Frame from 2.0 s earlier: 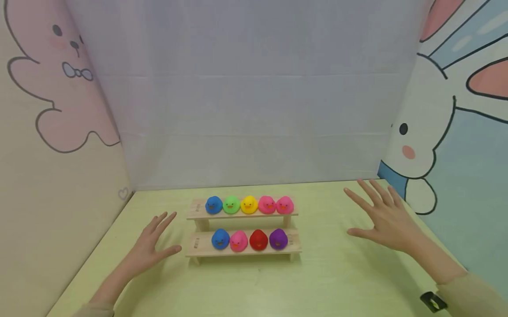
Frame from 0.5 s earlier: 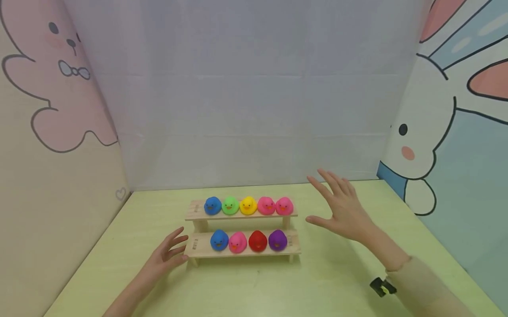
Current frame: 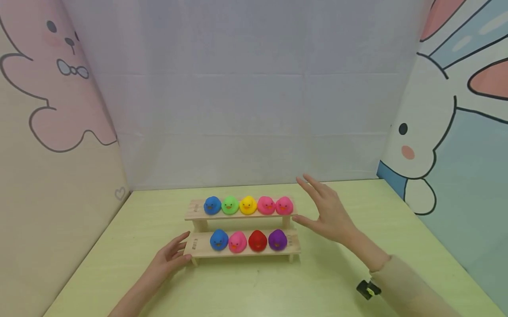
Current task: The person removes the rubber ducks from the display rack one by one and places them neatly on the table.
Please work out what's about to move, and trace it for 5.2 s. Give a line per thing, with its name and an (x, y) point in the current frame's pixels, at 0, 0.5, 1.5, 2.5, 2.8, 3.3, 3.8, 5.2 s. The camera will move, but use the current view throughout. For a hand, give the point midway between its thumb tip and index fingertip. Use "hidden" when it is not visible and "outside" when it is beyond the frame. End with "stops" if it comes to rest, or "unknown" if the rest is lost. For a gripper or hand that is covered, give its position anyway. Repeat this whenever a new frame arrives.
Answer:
pink rubber duck: (284, 206) (284, 206) (284, 205) (296, 191) (299, 187) (303, 188) (305, 193) (303, 198)
right hand: (294, 199) (284, 200) (281, 203) (295, 191) (298, 187) (302, 187) (304, 193) (303, 196)

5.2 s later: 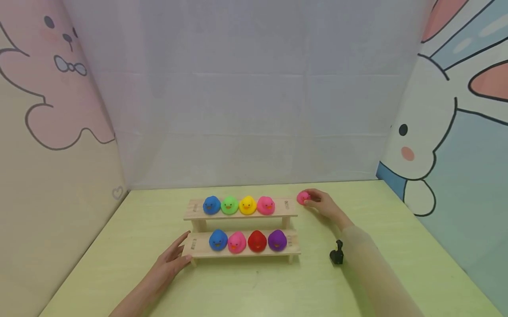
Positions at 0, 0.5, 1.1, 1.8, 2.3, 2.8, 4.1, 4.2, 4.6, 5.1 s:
pink rubber duck: (266, 205) (266, 205) (266, 205) (266, 205) (266, 205) (266, 205) (266, 206) (267, 205) (269, 202) (274, 195)
right hand: (302, 196) (303, 196) (304, 189) (295, 175) (277, 185) (266, 201) (264, 205) (264, 205) (268, 201) (275, 194)

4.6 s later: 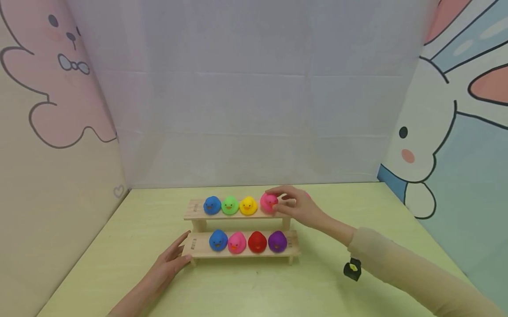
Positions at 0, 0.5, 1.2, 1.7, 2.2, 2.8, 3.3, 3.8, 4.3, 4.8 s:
pink rubber duck: (269, 203) (275, 196) (301, 176) (316, 177) (321, 185) (322, 194) (325, 198) stops
right hand: (268, 201) (275, 195) (301, 177) (316, 176) (321, 183) (322, 192) stops

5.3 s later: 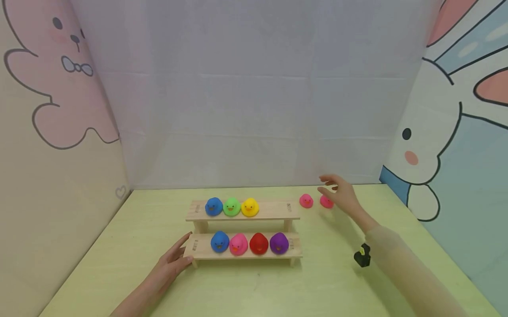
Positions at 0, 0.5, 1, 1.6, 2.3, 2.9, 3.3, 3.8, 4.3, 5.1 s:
yellow rubber duck: (250, 207) (250, 207) (250, 207) (250, 207) (250, 207) (250, 207) (250, 207) (254, 210) (270, 202) (296, 188)
right hand: (318, 183) (293, 182) (269, 187) (250, 197) (246, 204) (244, 206) (246, 206) (251, 209) (268, 200) (297, 189)

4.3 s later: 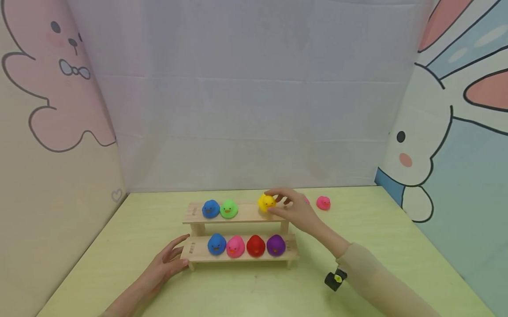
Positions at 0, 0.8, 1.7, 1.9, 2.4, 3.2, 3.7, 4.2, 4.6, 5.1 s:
yellow rubber duck: (267, 203) (293, 190) (326, 182) (331, 181) (340, 187) (344, 195) (345, 201) stops
right hand: (265, 202) (293, 191) (326, 181) (331, 181) (341, 186) (345, 194) (346, 199) stops

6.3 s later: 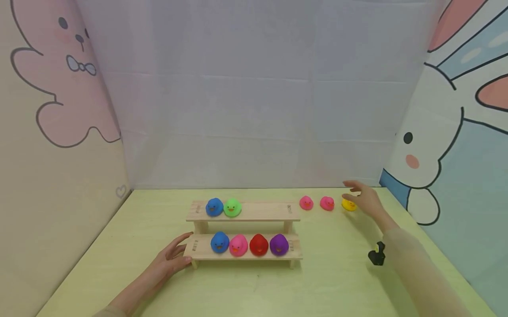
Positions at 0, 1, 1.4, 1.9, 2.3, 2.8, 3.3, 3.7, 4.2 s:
right hand: (341, 189) (278, 181) (255, 189) (239, 197) (233, 201) (228, 205) (227, 206) (228, 206) (233, 206)

